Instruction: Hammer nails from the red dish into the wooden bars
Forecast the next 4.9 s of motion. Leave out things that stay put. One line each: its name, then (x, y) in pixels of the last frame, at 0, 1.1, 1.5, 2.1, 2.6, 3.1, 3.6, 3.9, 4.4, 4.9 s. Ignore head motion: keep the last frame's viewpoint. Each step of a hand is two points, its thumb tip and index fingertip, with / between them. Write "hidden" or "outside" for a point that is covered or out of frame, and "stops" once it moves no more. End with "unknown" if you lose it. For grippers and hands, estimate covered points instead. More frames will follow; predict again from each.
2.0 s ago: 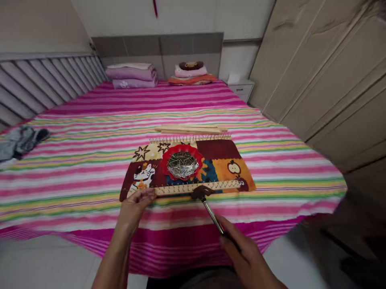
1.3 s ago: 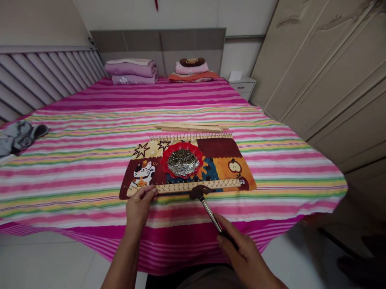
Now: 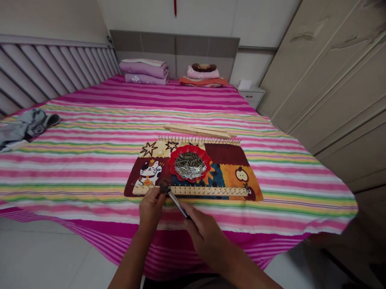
claw hammer: (177, 203) (218, 232) (218, 232) (219, 233) (221, 233) (225, 232) (222, 236) (221, 237) (224, 235) (224, 235)
wooden bar studded with nails: (191, 191) (193, 190) (194, 189) (214, 191) stops
metal nail: hidden hidden hidden hidden hidden hidden (180, 169) (174, 192) (185, 188) (188, 188)
right hand: (188, 220)/(176, 198) (230, 264)/(229, 235) (229, 263)/(226, 232) (230, 258)/(221, 233) (232, 259)/(222, 234) (237, 259)/(228, 232) (232, 262)/(222, 234) (231, 261)/(221, 236) (233, 259)/(224, 234) (233, 259)/(224, 233)

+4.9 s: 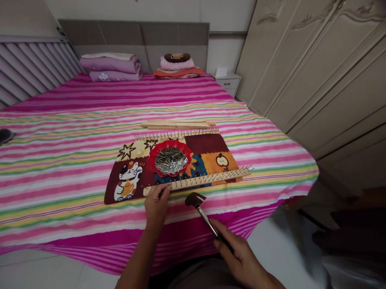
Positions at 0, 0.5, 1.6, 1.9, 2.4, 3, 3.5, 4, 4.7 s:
claw hammer: (207, 220) (190, 200) (199, 204) (200, 203) (206, 204) (209, 204) (206, 208) (205, 207) (181, 198)
metal nail: hidden hidden hidden hidden hidden (165, 158) (162, 187) (164, 187) hidden
left hand: (169, 187)/(170, 187) (170, 189)/(172, 188) (170, 188)/(171, 189) (171, 188)/(171, 189) (165, 168)/(167, 167) (165, 159)/(165, 160) (162, 187)/(161, 187) (162, 188)/(161, 187) (165, 190)/(165, 189)
right hand: (216, 239)/(207, 219) (200, 218)/(190, 196) (208, 222)/(200, 202) (210, 223)/(202, 203) (216, 224)/(208, 203) (218, 224)/(211, 202) (215, 227)/(207, 206) (213, 226)/(205, 205) (192, 215)/(182, 195)

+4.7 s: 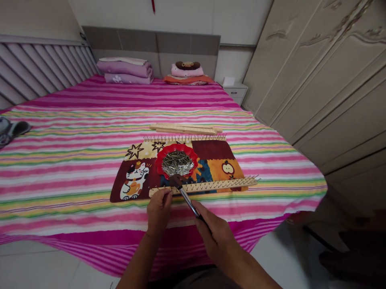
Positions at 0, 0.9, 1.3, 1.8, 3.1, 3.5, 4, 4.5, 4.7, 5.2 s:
claw hammer: (188, 201) (214, 218) (215, 218) (212, 219) (208, 221) (185, 207) (181, 204) (209, 222) stops
left hand: (170, 193)/(170, 192) (170, 168)/(170, 169) (173, 169)/(171, 169) unknown
right hand: (198, 220)/(189, 198) (226, 240)/(216, 218) (226, 240)/(218, 218) (224, 242)/(215, 219) (219, 242)/(209, 218) (197, 226)/(187, 206) (193, 225)/(183, 204) (223, 247)/(216, 223) stops

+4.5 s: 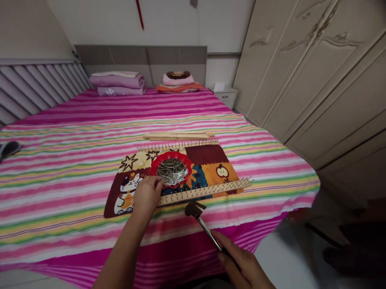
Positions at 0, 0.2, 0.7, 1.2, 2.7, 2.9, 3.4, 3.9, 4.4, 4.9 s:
claw hammer: (206, 230) (208, 230) (208, 230) (206, 232) (204, 234) (205, 233) (193, 226) (165, 217) (195, 243) (202, 241)
metal nail: hidden hidden hidden (165, 175) (146, 203) (150, 202) (154, 202) hidden hidden hidden
left hand: (160, 181)/(162, 182) (169, 178)/(170, 179) (170, 179)/(170, 180) (165, 175)/(165, 179) (145, 207)/(144, 207) (149, 202)/(148, 203) (153, 205)/(153, 204) (153, 205)/(154, 204) (152, 197)/(153, 195) (163, 181)/(165, 182)
right hand: (220, 255)/(213, 230) (221, 253)/(213, 229) (219, 252)/(210, 229) (218, 256)/(207, 230) (216, 257)/(206, 234) (216, 256)/(207, 233) (205, 248)/(195, 225) (176, 231)/(162, 212) (209, 266)/(197, 242) (214, 263)/(201, 242)

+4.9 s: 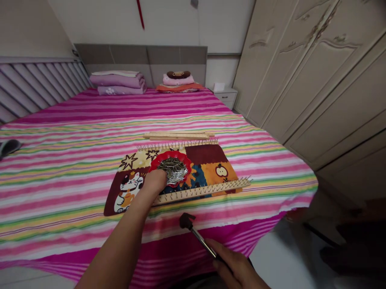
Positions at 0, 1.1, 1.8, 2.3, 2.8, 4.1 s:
claw hammer: (201, 239) (197, 243) (196, 244) (183, 235) (154, 219) (209, 260)
left hand: (163, 180)/(165, 182) (142, 203)/(141, 203) (143, 203)/(143, 203) (145, 206)/(146, 206) (144, 207)/(147, 208) (150, 229)/(149, 224)
right hand: (212, 260)/(199, 240) (207, 264)/(197, 242) (208, 265)/(195, 243) (196, 256)/(182, 233) (164, 232)/(151, 214) (223, 221)/(214, 217)

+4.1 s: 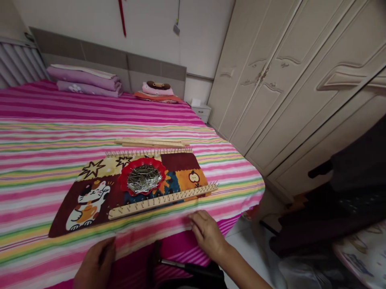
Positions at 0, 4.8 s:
left hand: (114, 246)/(114, 240) (111, 161)/(111, 164)
right hand: (193, 224)/(185, 221) (189, 164)/(190, 165)

